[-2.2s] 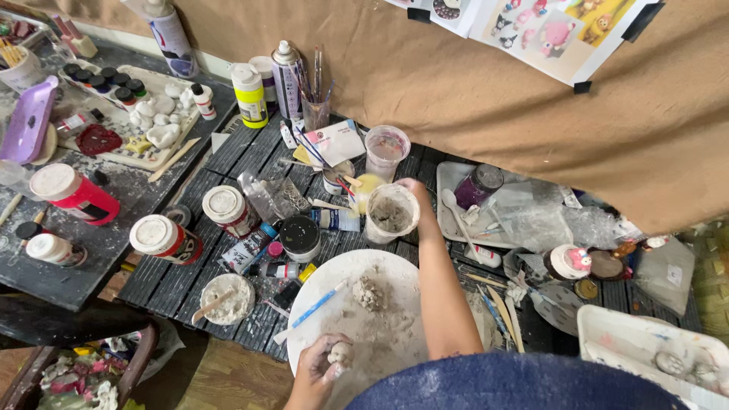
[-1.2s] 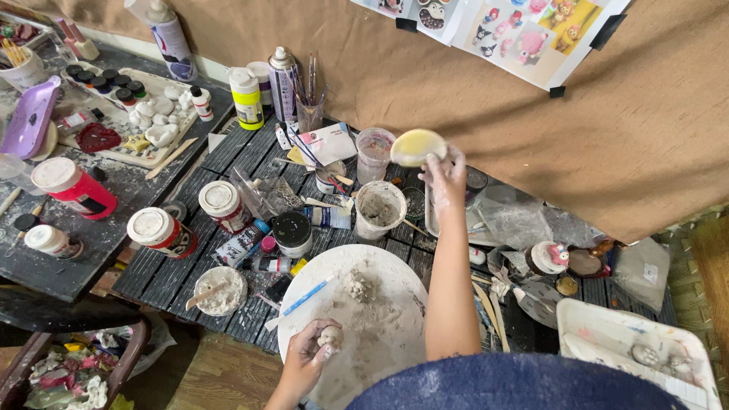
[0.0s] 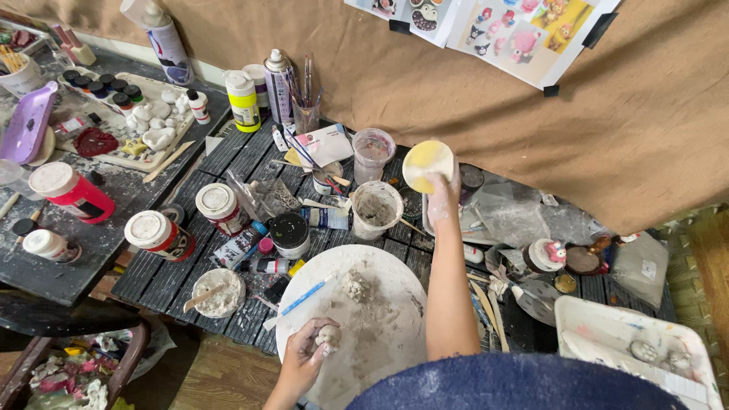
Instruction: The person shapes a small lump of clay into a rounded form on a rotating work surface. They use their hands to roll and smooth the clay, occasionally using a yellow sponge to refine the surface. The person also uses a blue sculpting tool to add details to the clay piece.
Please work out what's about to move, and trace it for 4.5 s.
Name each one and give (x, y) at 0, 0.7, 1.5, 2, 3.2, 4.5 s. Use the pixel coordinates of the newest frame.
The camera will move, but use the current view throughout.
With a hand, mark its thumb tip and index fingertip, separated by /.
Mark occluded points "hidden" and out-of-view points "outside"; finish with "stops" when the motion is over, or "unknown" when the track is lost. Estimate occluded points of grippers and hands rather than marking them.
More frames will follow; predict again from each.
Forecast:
round yellow sponge: (428, 166) (428, 170) (412, 140) (376, 154) (393, 142) (379, 365)
small rounded clay lump: (328, 337) (328, 339) (327, 338) (330, 341) (330, 330) (354, 361)
left hand: (334, 343)/(335, 329) (334, 345)/(336, 331) (331, 347)/(333, 329) (335, 349)/(336, 331) (336, 340)/(331, 317) (366, 376)/(358, 342)
right hand: (430, 175)/(443, 150) (425, 175)/(447, 152) (411, 148)/(418, 139) (379, 154)/(373, 147) (400, 154)/(395, 137) (372, 370)/(373, 347)

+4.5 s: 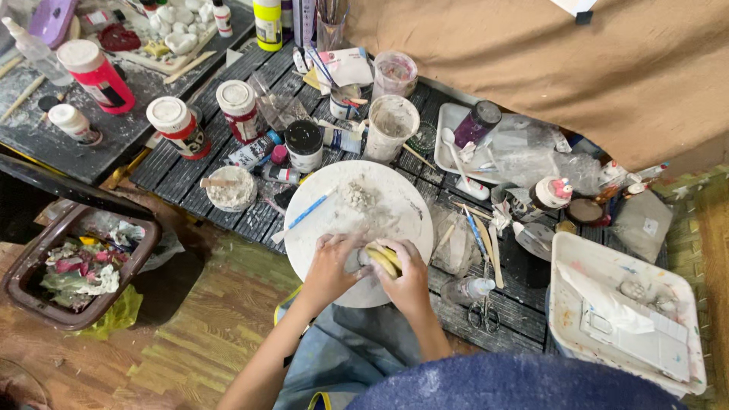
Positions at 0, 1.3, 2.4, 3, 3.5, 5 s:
round yellow sponge: (384, 261) (388, 276) (391, 258) (386, 261) (398, 267) (390, 279)
left hand: (370, 273)/(366, 240) (369, 272)/(373, 241) (367, 268)/(356, 226) (368, 272)/(357, 233) (369, 268)/(358, 235) (366, 266)/(353, 243)
right hand: (377, 265)/(381, 243) (388, 278)/(378, 262) (379, 262)/(378, 245) (380, 269)/(373, 251) (389, 268)/(391, 248) (383, 275)/(384, 261)

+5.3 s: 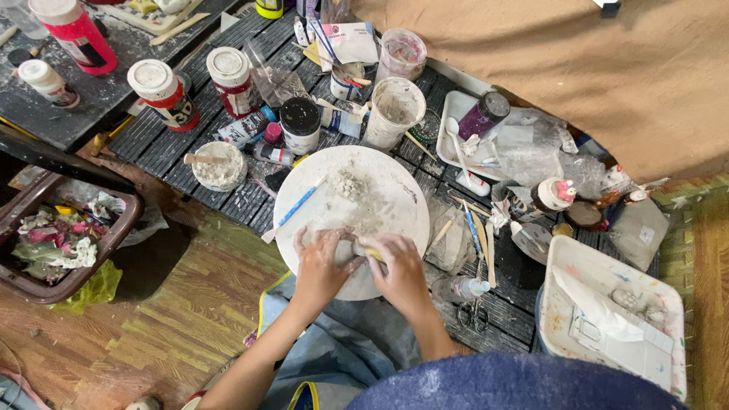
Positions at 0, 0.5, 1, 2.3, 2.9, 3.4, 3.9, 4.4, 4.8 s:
round yellow sponge: (372, 252) (385, 245) hidden (399, 270) (404, 272) (392, 260) (390, 262) (397, 280) (391, 280)
small rounded clay lump: (350, 248) (357, 247) (345, 248) (357, 253) (350, 253) (358, 261) (361, 263) (357, 265) (361, 269)
left hand: (362, 260)/(351, 234) (366, 267)/(349, 227) (355, 262)/(346, 227) (365, 270)/(356, 239) (353, 269)/(360, 239) (353, 261)/(362, 242) (358, 274)/(366, 242) (357, 276)/(364, 242) (361, 283)/(365, 247)
right hand: (371, 257)/(365, 242) (387, 249)/(381, 231) (365, 257)/(338, 239) (388, 270)/(402, 251) (395, 273)/(407, 255) (383, 263)/(395, 244) (380, 265)/(389, 246) (389, 279)/(391, 269) (387, 284)/(384, 277)

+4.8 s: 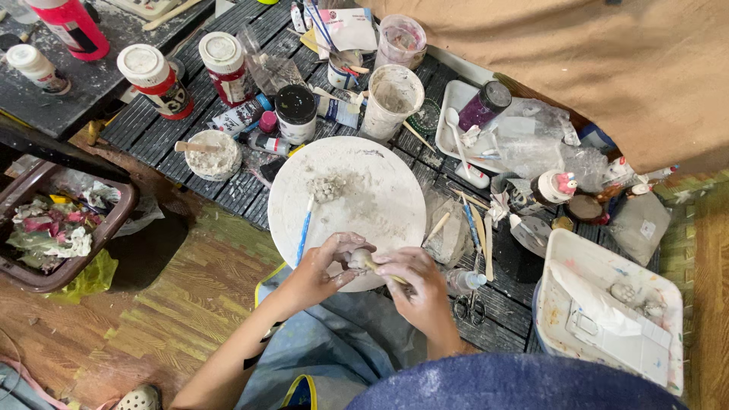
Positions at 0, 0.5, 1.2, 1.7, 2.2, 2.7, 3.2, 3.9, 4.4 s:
round yellow sponge: (387, 271) (392, 283) (371, 311) (369, 275) (338, 229) (386, 248) (369, 278) (380, 284) (384, 288)
small rounded clay lump: (358, 260) (356, 249) (357, 244) (320, 238) (284, 231) (317, 237) (341, 244) stops
left hand: (357, 273)/(362, 237) (358, 266)/(354, 222) (359, 260)/(357, 228) (324, 254)/(321, 220) (281, 240)/(291, 217) (312, 245)/(321, 219) (341, 253)/(343, 222) (343, 257)/(343, 225) (348, 258)/(339, 233)
right hand: (383, 274)/(381, 268) (382, 278)/(387, 267) (368, 298)/(365, 256) (357, 273)/(364, 227) (332, 234)/(334, 188) (370, 260)/(380, 222) (357, 271)/(360, 260) (366, 275)/(365, 263) (365, 273)/(374, 267)

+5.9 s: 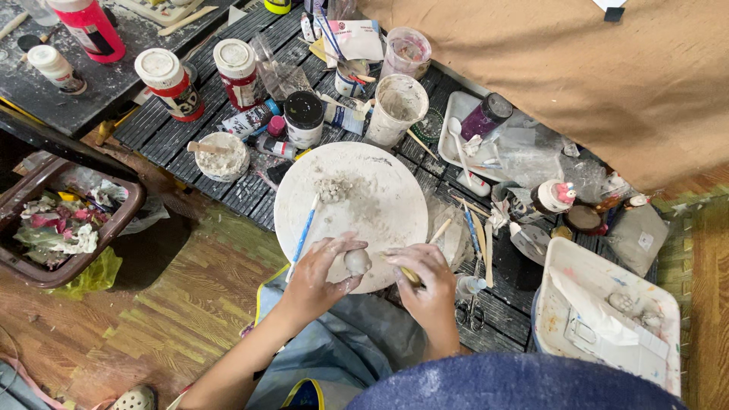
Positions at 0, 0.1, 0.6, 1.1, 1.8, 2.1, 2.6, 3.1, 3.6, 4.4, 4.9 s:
round yellow sponge: (409, 274) (406, 275) (394, 263) (394, 263) (393, 264) stops
small rounded clay lump: (357, 262) (357, 261) (358, 252) (357, 234) stops
left hand: (360, 275)/(353, 232) (360, 276)/(358, 237) (357, 269)/(359, 231) (364, 254)/(363, 219) (358, 250)/(375, 228) (359, 258)/(360, 222) (370, 279)/(377, 237) (366, 282)/(348, 234) (376, 291)/(364, 245) (370, 287)/(349, 239) (380, 288)/(370, 234)
right hand: (394, 268)/(393, 259) (393, 268)/(392, 260) (383, 261)/(388, 249) (385, 257)/(393, 243) stops

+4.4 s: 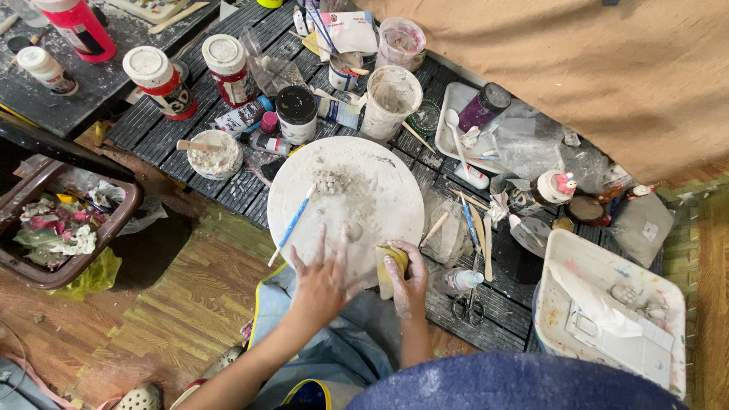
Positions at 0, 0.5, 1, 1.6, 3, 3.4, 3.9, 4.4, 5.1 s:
round yellow sponge: (392, 266) (391, 267) (393, 268) (388, 271) (379, 269) (383, 265) (397, 269) (400, 274) (404, 251)
small rounded clay lump: (353, 230) (353, 230) (353, 230) (353, 230) (368, 239) stops
left hand: (367, 286)/(344, 238) (377, 287)/(365, 233) (350, 287)/(329, 237) (377, 302)/(355, 251) (359, 253)/(368, 228) (354, 253)/(369, 228) (351, 252)/(370, 228) (354, 253)/(371, 229) (364, 260)/(370, 236)
right hand: (387, 260)/(392, 244) (387, 260)/(393, 244) (390, 259)/(394, 244) (384, 264)/(387, 249) (373, 263)/(381, 254) (377, 252)/(382, 244) (385, 256)/(388, 253) (386, 260)/(382, 258) (394, 243)/(399, 236)

